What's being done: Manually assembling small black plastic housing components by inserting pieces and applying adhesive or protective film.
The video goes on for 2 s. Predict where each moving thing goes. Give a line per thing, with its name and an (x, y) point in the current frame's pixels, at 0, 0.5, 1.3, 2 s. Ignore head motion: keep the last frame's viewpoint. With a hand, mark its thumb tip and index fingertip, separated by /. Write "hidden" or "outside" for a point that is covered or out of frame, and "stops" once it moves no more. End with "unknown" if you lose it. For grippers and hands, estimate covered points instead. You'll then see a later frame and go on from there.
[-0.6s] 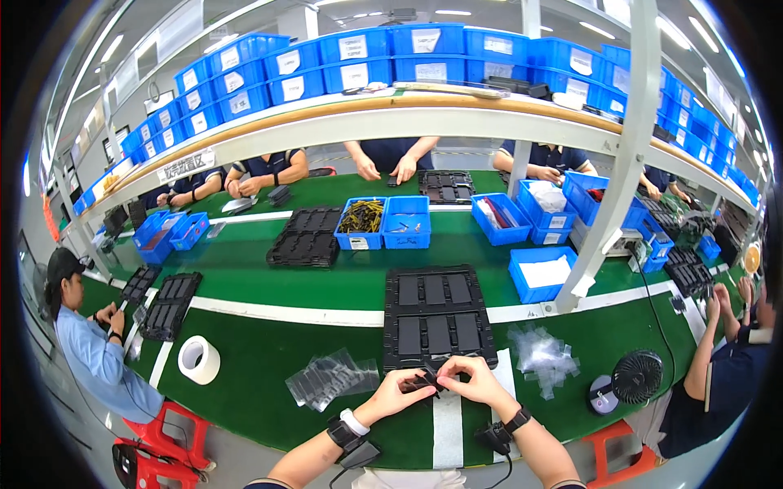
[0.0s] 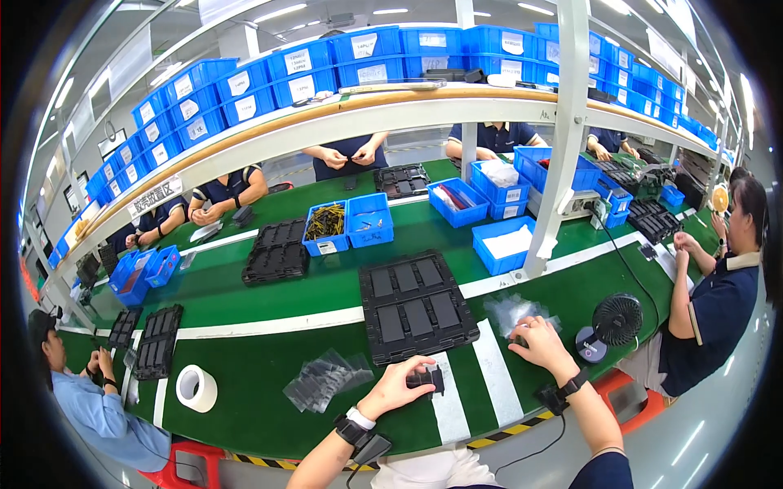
black rectangular plastic housing: (417, 317) (417, 317) (416, 317) (395, 351)
left hand: (433, 388)/(434, 364) (433, 384)/(429, 374) (436, 394)/(433, 385) (395, 343)/(402, 339)
right hand: (511, 344)/(515, 338) (505, 344)/(506, 329) (424, 336)/(433, 321) (424, 371)/(415, 343)

